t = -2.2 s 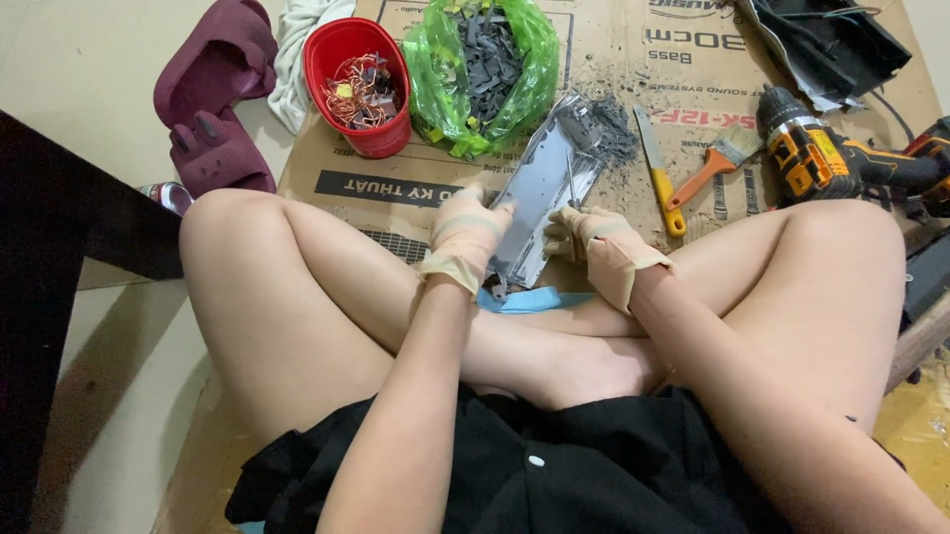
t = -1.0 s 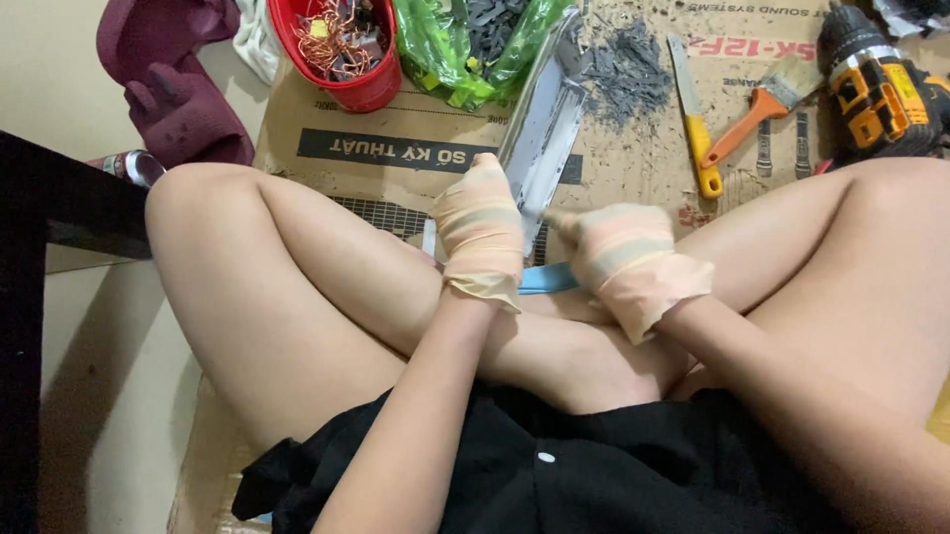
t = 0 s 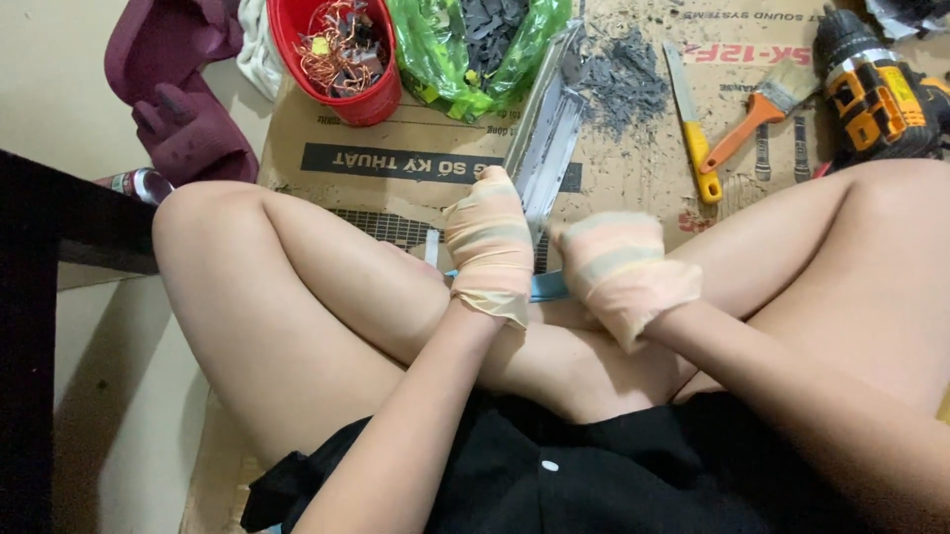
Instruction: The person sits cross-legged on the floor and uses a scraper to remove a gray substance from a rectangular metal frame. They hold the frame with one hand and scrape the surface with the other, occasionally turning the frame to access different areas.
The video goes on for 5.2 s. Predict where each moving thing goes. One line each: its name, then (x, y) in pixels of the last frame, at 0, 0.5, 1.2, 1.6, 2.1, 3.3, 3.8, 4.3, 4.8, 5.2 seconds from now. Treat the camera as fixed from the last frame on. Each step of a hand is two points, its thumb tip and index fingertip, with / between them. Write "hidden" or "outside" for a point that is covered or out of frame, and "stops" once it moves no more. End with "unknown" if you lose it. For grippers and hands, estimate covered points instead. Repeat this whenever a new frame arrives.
flathead screwdriver with amber handle: (549, 225) (557, 185) hidden hidden hidden (568, 166) (573, 169) (573, 167) (588, 130) (588, 134)
left hand: (516, 239)/(496, 214) (512, 236)/(493, 210) (505, 235)/(489, 209) (498, 233)/(484, 207) (494, 235)/(483, 208) (486, 236)/(476, 196) (499, 243)/(478, 198) (502, 233)/(477, 206) (497, 223)/(472, 215) (490, 216)/(470, 221)
right hand: (596, 294)/(565, 250) (542, 208)/(572, 213) (539, 191)/(567, 196) (542, 205)/(569, 211) (528, 187)/(554, 195) (567, 178)/(588, 189) (566, 186)/(585, 198) (573, 192)/(589, 204) (571, 159)/(585, 174) (586, 153)/(598, 170)

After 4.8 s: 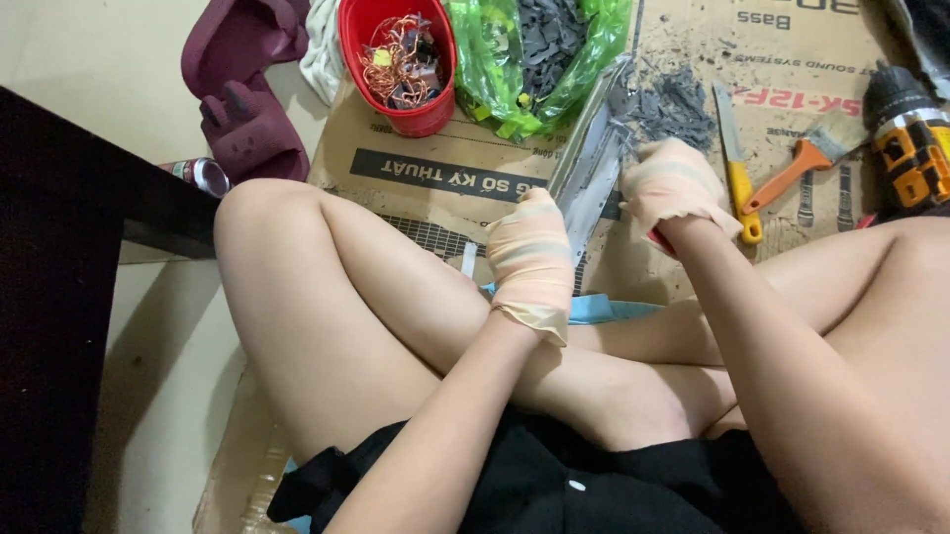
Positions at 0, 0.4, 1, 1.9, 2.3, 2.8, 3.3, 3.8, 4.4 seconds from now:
flathead screwdriver with amber handle: (634, 150) (633, 154) (637, 145) (651, 148) (656, 165) (652, 163) (646, 170) stops
left hand: (533, 234)/(507, 225) (527, 227)/(504, 230) (541, 207)/(533, 209) (540, 217)/(526, 220) (542, 222)/(525, 229) (540, 217)/(521, 234) (537, 208)/(518, 236) (535, 197)/(521, 237) (540, 195)/(527, 233)
right hand: (614, 177)/(625, 193) (630, 173)/(639, 190) (619, 167)/(627, 184) (657, 161)/(660, 181) (653, 187)/(661, 179) (647, 175)/(653, 163) (654, 184)/(651, 177) (644, 171)/(645, 167) (633, 179)/(633, 178)

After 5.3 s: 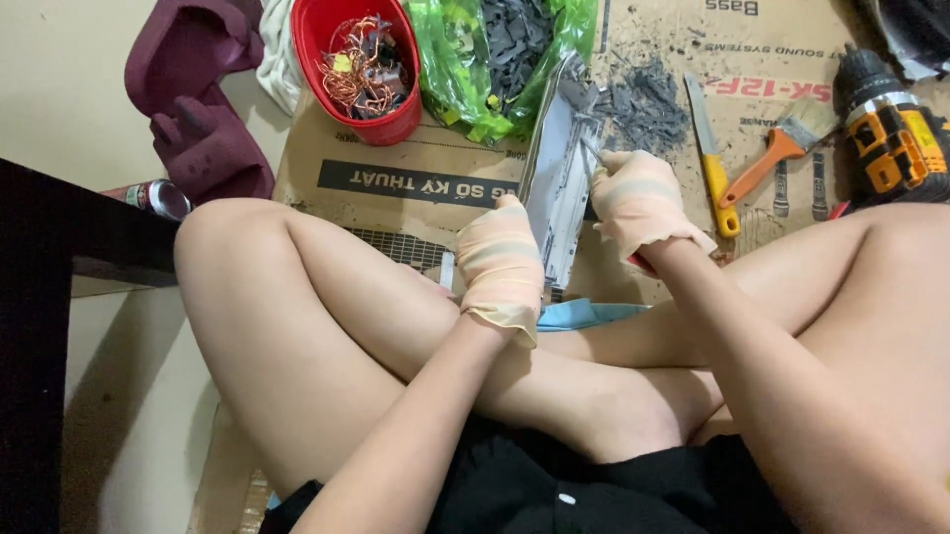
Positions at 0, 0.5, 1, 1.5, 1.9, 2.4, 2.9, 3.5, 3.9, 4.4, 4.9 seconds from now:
rectangular metal frame: (558, 169) (557, 173) (555, 178) (554, 183) (566, 184) (559, 182) (567, 170) (561, 174) (570, 189) (570, 179) (564, 178)
flathead screwdriver with amber handle: (600, 159) (597, 154) (598, 140) (591, 149) (595, 151) (600, 154) (605, 156) (611, 152) (615, 149) (621, 144) (606, 173)
left hand: (499, 201)/(493, 241) (500, 203)/(497, 241) (502, 204)/(501, 240) (502, 202)/(503, 236) (530, 247)/(514, 224) (526, 241)/(509, 220) (528, 250)/(511, 231) (530, 243)/(513, 224) (533, 238)/(515, 220) (531, 236)/(513, 219) (533, 225)/(515, 210)
right hand: (598, 172)/(596, 160) (593, 195)/(585, 192) (604, 189)/(599, 191) (611, 205)/(610, 211) (601, 190)/(604, 199) (593, 168)/(589, 160) (609, 167)/(610, 151) (599, 157)/(599, 151) (621, 144)/(619, 141) (615, 160)/(623, 148) (613, 184)/(618, 171)

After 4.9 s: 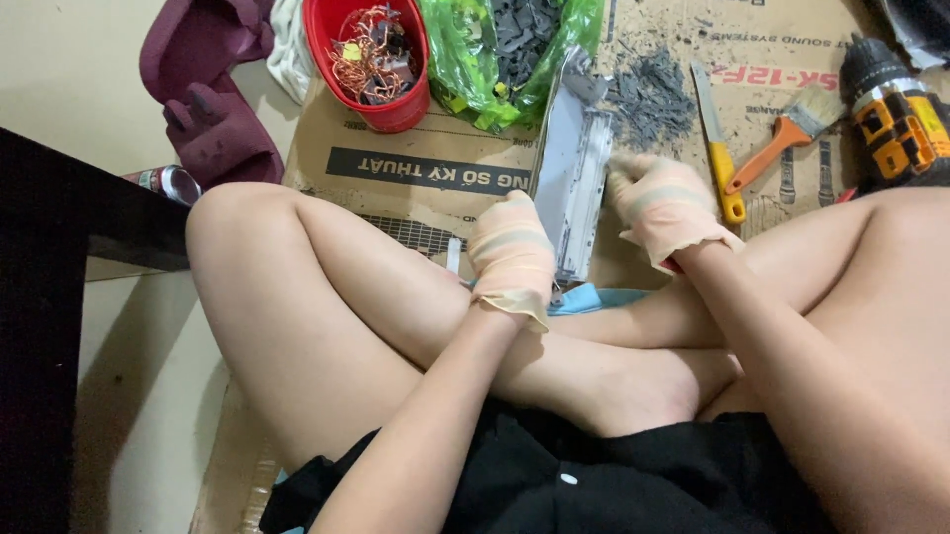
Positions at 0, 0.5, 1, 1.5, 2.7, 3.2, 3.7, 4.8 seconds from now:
rectangular metal frame: (570, 166) (566, 148) (577, 167) (582, 172) (600, 159) (599, 155) (579, 137) (569, 122)
flathead screwdriver with amber handle: (613, 162) (643, 170) (597, 133) (598, 115) (714, 145) (732, 133) (738, 133) (799, 109)
yellow-handled knife: (718, 144) (718, 144) (718, 144) (718, 144) (718, 144) (718, 144) (718, 144) (743, 133)
left hand: (539, 213)/(521, 198) (557, 205)/(527, 191) (569, 223)/(544, 208) (571, 221)/(543, 206) (546, 166)/(541, 198) (543, 162)/(545, 189) (527, 187)/(523, 183) (442, 142)/(446, 114)
right hand: (620, 172)/(625, 160) (635, 191)/(639, 150) (584, 154)/(588, 154) (586, 148)/(588, 151) (701, 158)/(709, 146) (726, 147)/(746, 144) (730, 144)/(748, 138) (725, 137)/(731, 148)

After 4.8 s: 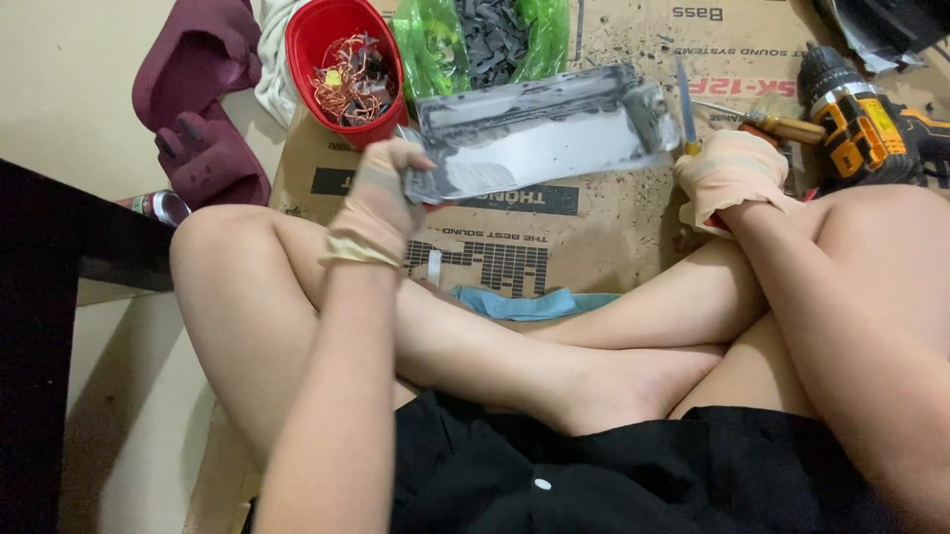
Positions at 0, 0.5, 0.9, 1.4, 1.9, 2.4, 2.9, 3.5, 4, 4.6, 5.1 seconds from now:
rectangular metal frame: (537, 136) (532, 143) (544, 167) (549, 170) (556, 178) (554, 180) (562, 180) stops
yellow-handled knife: (690, 136) (684, 129) (592, 188) (539, 198) (516, 200) (514, 193) (529, 200) (528, 198) (509, 221) (517, 217) (516, 209)
left hand: (417, 162)/(421, 136) (432, 163)/(435, 144) (458, 156)/(444, 190) (450, 194)/(459, 218) (457, 200)/(465, 224) (465, 199)/(461, 222) (460, 199)/(469, 225) (469, 194)/(467, 221) (464, 225)/(452, 219) (479, 199)/(456, 225) (476, 196)/(460, 224)
right hand: (690, 142)/(698, 153) (662, 121)/(663, 115) (596, 191)/(603, 185) (583, 213)/(574, 197) (579, 228)/(565, 212) (580, 223)/(560, 202) (575, 225)/(552, 206) (578, 218)/(557, 194) (568, 233)/(550, 218) (568, 229)/(548, 205) (568, 223)/(559, 206)

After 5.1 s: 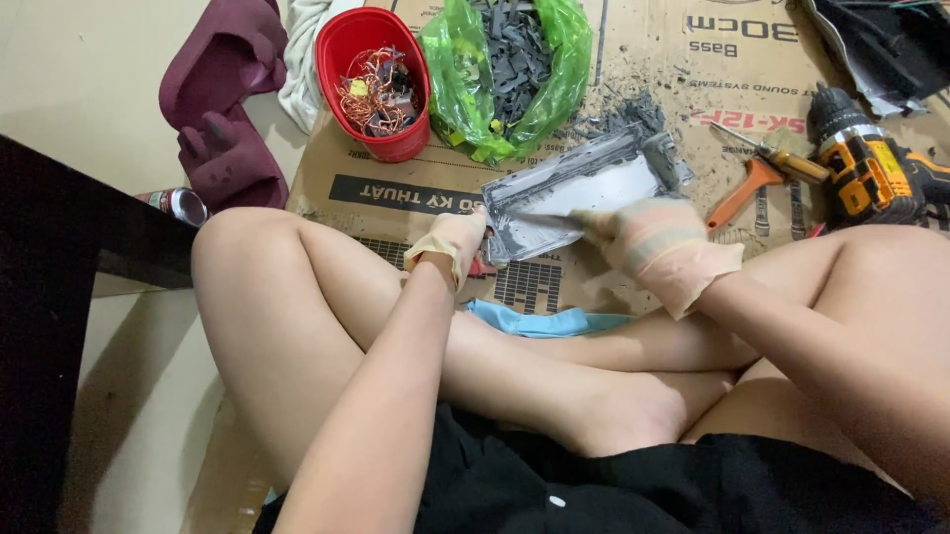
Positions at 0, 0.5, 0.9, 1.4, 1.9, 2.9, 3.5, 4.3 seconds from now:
right hand: (592, 242)/(581, 224) (591, 242)/(573, 227) (607, 243)/(588, 223) (607, 238)/(588, 221) (618, 236)/(596, 214) (621, 244)/(590, 216) (610, 224)/(599, 213) (613, 234)/(587, 223)

